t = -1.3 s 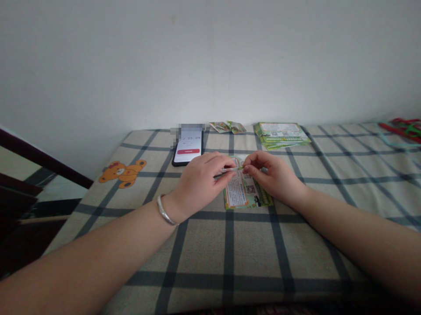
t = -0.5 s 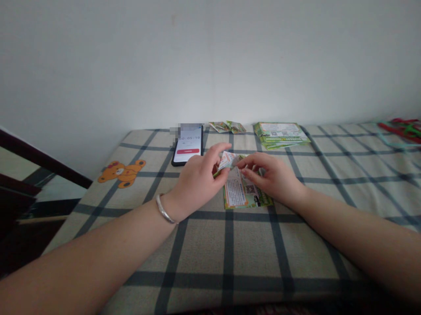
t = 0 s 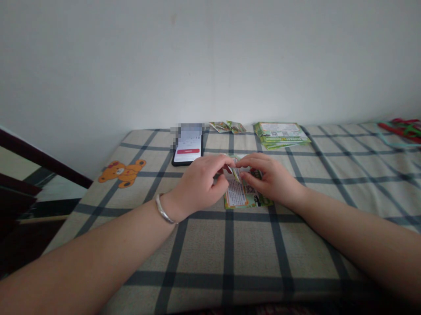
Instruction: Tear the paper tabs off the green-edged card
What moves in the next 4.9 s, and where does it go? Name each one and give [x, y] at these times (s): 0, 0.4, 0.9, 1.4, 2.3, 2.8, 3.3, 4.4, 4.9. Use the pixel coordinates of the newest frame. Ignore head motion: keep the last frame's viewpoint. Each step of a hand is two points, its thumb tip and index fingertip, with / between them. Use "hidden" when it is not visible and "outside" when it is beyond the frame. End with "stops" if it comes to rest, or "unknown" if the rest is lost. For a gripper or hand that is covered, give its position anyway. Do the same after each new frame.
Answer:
left hand: [224, 175]/[234, 170] [230, 171]/[234, 167] [230, 168]/[231, 166] [233, 175]/[231, 173] [233, 173]/[233, 176] [237, 176]/[236, 175] [236, 174]/[235, 177] [232, 170]/[232, 173] [228, 164]/[230, 161]
right hand: [242, 175]/[233, 169] [242, 176]/[232, 171] [242, 177]/[238, 175] [241, 174]/[247, 175] [242, 175]/[242, 176] [246, 174]/[244, 176] [245, 178]/[243, 180] [246, 172]/[244, 174] [251, 164]/[254, 167]

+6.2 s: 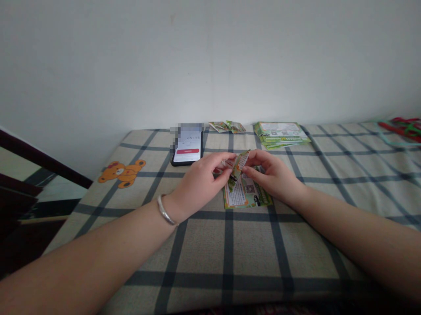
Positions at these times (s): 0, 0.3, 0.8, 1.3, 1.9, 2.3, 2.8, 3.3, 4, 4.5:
small folded printed paper: [238, 165] [239, 164] [239, 164] [239, 166] [238, 170] [237, 171] [238, 173] [238, 176] stops
left hand: [229, 170]/[236, 156] [237, 179]/[236, 153] [237, 178]/[237, 153] [234, 176]/[238, 154] [232, 177]/[237, 158] [230, 178]/[239, 161] [230, 179]/[240, 164] [231, 180]/[243, 168] [230, 184]/[241, 179] [229, 182]/[236, 168]
right hand: [242, 169]/[241, 166] [242, 169]/[241, 164] [242, 171]/[240, 162] [245, 169]/[241, 162] [247, 170]/[243, 164] [248, 171]/[242, 167] [246, 171]/[242, 167] [250, 175]/[244, 174] [246, 183]/[241, 183] [247, 180]/[243, 180]

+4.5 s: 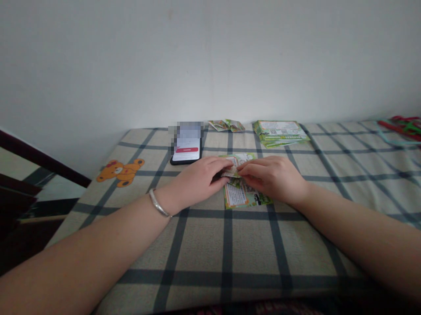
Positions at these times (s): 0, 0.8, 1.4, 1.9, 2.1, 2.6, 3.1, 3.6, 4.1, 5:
left hand: [227, 179]/[235, 166] [225, 177]/[223, 175] [218, 172]/[218, 176] [218, 175]/[221, 175] [218, 175]/[221, 178] [216, 174]/[219, 179] [217, 173]/[218, 179] [217, 174]/[221, 177] [214, 181]/[222, 180] [219, 193]/[227, 179]
right hand: [245, 177]/[241, 177] [244, 173]/[239, 171] [242, 178]/[237, 178] [242, 182]/[237, 182] [242, 183]/[235, 181] [243, 184]/[233, 186] [243, 185]/[232, 186] [245, 187]/[232, 188] [246, 188]/[234, 189] [247, 187]/[245, 188]

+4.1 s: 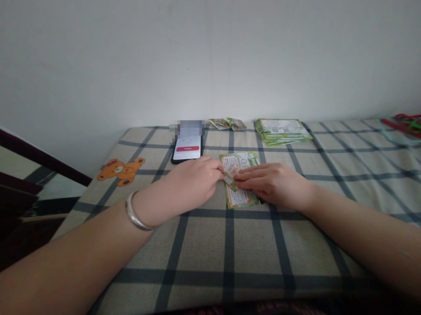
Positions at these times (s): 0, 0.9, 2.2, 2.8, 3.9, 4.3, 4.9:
left hand: [215, 181]/[222, 179] [220, 192]/[228, 179] [219, 189]/[232, 183] [226, 179]/[227, 176] [224, 175]/[224, 174] [223, 176]/[223, 178] [222, 176]/[219, 179]
right hand: [248, 188]/[236, 189] [248, 187]/[247, 187] [246, 180]/[235, 169] [243, 184]/[237, 172] [246, 172]/[247, 172] [246, 180]/[240, 179] [247, 186]/[234, 184]

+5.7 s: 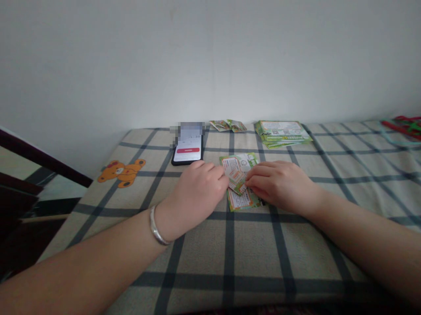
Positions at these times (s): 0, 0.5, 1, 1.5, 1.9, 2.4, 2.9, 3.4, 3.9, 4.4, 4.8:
left hand: [224, 184]/[220, 188] [227, 186]/[221, 189] [230, 187]/[221, 188] [230, 185]/[223, 186] [233, 187]/[229, 184] [230, 182]/[221, 184] [229, 176]/[222, 181] [233, 178]/[228, 181] [236, 190]/[231, 191] [233, 181]/[226, 186] [231, 177]/[226, 180]
right hand: [251, 185]/[250, 188] [250, 187]/[246, 186] [250, 187]/[238, 183] [246, 187]/[237, 179] [244, 184]/[237, 181] [247, 178]/[257, 183] [246, 175]/[257, 180] [247, 179]/[251, 182] [249, 185]/[252, 189] [247, 179]/[253, 185] [247, 179]/[245, 180]

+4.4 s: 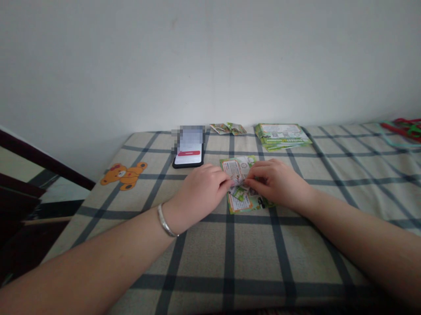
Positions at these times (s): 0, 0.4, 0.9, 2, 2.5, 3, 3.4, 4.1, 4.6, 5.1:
left hand: [232, 183]/[226, 188] [230, 180]/[226, 182] [228, 181]/[222, 182] [229, 183]/[233, 179] [229, 186]/[234, 182] [229, 189]/[236, 186] [226, 191]/[236, 188] [220, 191]/[230, 187] [214, 192]/[227, 193] [227, 189]/[225, 189]
right hand: [246, 181]/[251, 188] [246, 182]/[244, 183] [244, 184]/[245, 186] [244, 184]/[241, 186] [247, 184]/[242, 184] [247, 186]/[241, 187] [249, 185]/[243, 187] [256, 183]/[250, 186] [258, 182]/[251, 187] [255, 182]/[250, 183]

